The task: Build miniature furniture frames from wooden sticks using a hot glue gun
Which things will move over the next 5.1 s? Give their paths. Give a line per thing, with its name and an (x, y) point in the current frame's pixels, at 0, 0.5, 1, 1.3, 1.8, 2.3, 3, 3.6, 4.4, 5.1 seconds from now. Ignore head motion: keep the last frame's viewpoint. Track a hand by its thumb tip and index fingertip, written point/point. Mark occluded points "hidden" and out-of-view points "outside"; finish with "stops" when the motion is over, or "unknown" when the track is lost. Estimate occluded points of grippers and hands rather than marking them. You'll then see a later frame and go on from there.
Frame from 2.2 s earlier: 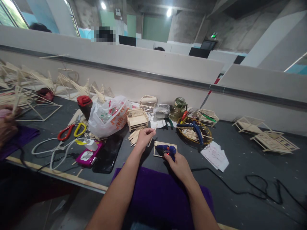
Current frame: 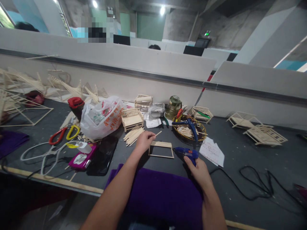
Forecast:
blue hot glue gun: hidden (188, 154) (196, 153) (203, 152) (216, 156) (212, 156) (214, 159) stops
thin wooden stick: (156, 135) (157, 135) (160, 139) (167, 148) (167, 147) (165, 147) (155, 146) (155, 146) (155, 145) (161, 146)
left hand: (155, 137)/(156, 137) (155, 138)/(157, 137) (158, 142)/(160, 141) (163, 148)/(164, 150) (162, 148)/(162, 148) (160, 144)/(160, 144) (149, 139)/(151, 140) (149, 140)/(151, 141) (149, 142)/(151, 142) (152, 144)/(152, 142)

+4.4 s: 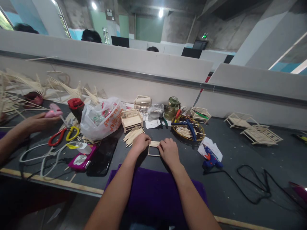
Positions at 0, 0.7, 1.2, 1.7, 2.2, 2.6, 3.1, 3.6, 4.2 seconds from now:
left hand: (149, 142)/(151, 143) (151, 145)/(151, 142) (154, 146)/(152, 143) (153, 146)/(152, 143) (149, 143)/(151, 142) (149, 145)/(151, 142) (149, 144)/(151, 142) (149, 144)/(151, 142) (148, 146)/(149, 141)
right hand: (159, 145)/(161, 147) (179, 140)/(178, 140) (175, 148)/(175, 148) (174, 147)/(174, 149) (174, 147)/(174, 149) (174, 147)/(174, 149) (174, 147)/(174, 149) (174, 147)/(174, 149) (178, 146)/(176, 146)

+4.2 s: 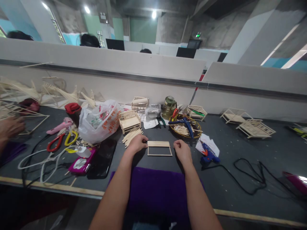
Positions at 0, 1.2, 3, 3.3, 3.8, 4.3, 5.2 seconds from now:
left hand: (147, 146)/(148, 141) (147, 145)/(149, 144) (149, 146)/(148, 144) (149, 146)/(149, 144) (149, 145)/(149, 144) (149, 145)/(149, 144) (137, 139)/(136, 140)
right hand: (176, 144)/(174, 145) (177, 146)/(173, 143) (176, 145)/(173, 143) (177, 145)/(174, 143) (176, 144)/(174, 142) (178, 141)/(178, 138) (181, 139)/(179, 138)

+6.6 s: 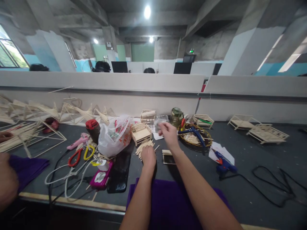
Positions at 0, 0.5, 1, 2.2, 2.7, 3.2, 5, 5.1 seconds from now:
blue hot glue gun: (225, 164) (220, 160) (226, 160) (203, 152) (201, 159) (200, 159) (200, 158) (197, 156)
thin wooden stick: (156, 148) (159, 142) (160, 142) (167, 149) (165, 146) stops
left hand: (153, 150)/(153, 151) (158, 145)/(159, 144) (161, 145)/(160, 144) (164, 150)/(167, 150) (163, 149)/(166, 149) stops
right hand: (161, 125)/(159, 125) (229, 155)/(234, 159) (223, 161)/(241, 162) (201, 157)/(200, 157) (203, 164)/(201, 164) (202, 164)/(201, 164) (201, 163)/(201, 169) (197, 161)/(197, 167)

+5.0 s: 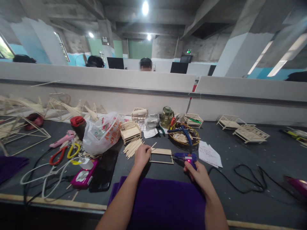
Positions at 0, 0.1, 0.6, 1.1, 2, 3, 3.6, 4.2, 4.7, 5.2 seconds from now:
blue hot glue gun: (186, 157) (183, 155) (163, 154) (163, 154) (163, 153) (195, 150) (205, 156) (215, 162) stops
thin wooden stick: (152, 146) (152, 146) (149, 144) (150, 143) (149, 144) (154, 146) (163, 154) (161, 154) stops
left hand: (150, 150)/(152, 150) (150, 150)/(152, 150) (148, 147)/(150, 147) (148, 146)/(150, 146) (148, 147)/(150, 146) (152, 148)/(154, 148) (156, 151)/(158, 152) (160, 154)/(161, 155) (146, 148)/(148, 146) (149, 153)/(151, 149)
right hand: (185, 162)/(186, 168) (182, 160)/(181, 165) (163, 158)/(164, 155) (163, 158)/(164, 154) (164, 157)/(165, 154) (190, 155)/(192, 157) unknown

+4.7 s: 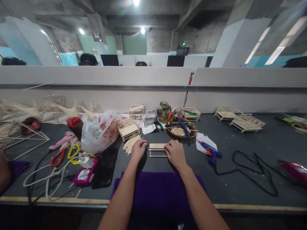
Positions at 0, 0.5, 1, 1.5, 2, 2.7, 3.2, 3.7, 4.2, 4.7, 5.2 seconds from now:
left hand: (145, 144)/(147, 142) (148, 148)/(150, 145) (149, 148)/(150, 144) (150, 148)/(150, 145) (148, 148)/(150, 145) (149, 148)/(150, 145) (148, 148)/(149, 148) (149, 148)/(150, 149) (139, 146)/(139, 146) (138, 145)/(136, 146) (140, 140)/(141, 141)
right hand: (166, 149)/(166, 149) (167, 148)/(166, 149) (177, 146)/(175, 145) (174, 149)/(173, 150) (176, 149)/(174, 150) (175, 149)/(173, 150) (176, 149)/(173, 150) (175, 149)/(171, 149) (177, 147)/(174, 146) (190, 143)/(187, 141) (217, 155)/(222, 161)

